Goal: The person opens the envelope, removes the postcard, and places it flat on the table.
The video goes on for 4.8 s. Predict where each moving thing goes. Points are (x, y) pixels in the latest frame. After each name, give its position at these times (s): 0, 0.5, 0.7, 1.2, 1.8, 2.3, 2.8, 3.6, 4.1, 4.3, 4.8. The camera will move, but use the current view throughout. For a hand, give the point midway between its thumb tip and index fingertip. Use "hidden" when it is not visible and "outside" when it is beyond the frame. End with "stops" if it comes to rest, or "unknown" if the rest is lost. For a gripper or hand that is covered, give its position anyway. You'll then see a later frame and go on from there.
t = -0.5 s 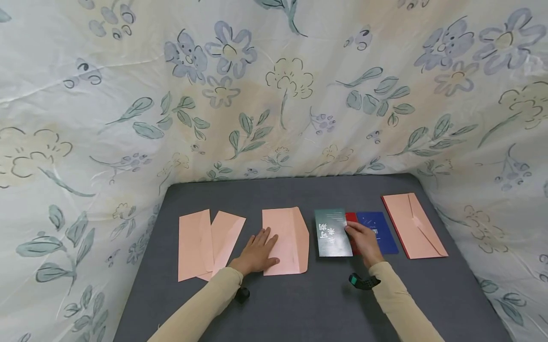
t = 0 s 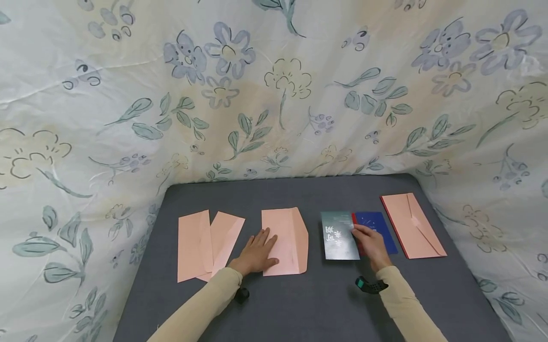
green postcard with white lettering: (339, 236) (351, 238) (355, 240) (365, 244) (374, 249) (383, 254) (390, 257) (397, 267) (396, 274) (394, 276) (396, 281)
right hand: (356, 228) (365, 231) (369, 232) (379, 237) (387, 241) (395, 245) (405, 249) (413, 259) (412, 264) (410, 266) (412, 273)

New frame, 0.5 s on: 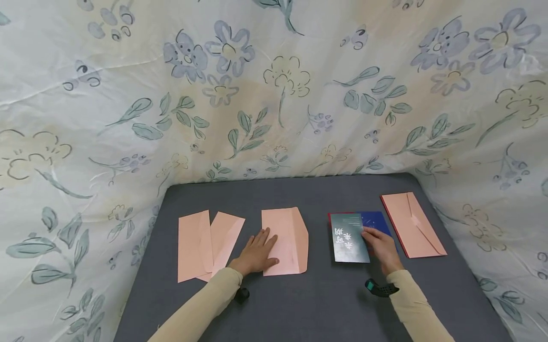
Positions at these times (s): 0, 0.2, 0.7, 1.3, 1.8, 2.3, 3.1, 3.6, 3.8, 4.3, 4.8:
green postcard with white lettering: (349, 237) (353, 239) (364, 243) (372, 248) (381, 253) (389, 256) (395, 266) (394, 273) (392, 275) (394, 280) (396, 280)
right hand: (365, 230) (369, 232) (379, 236) (387, 241) (395, 245) (405, 249) (413, 258) (412, 264) (410, 266) (412, 273) (415, 273)

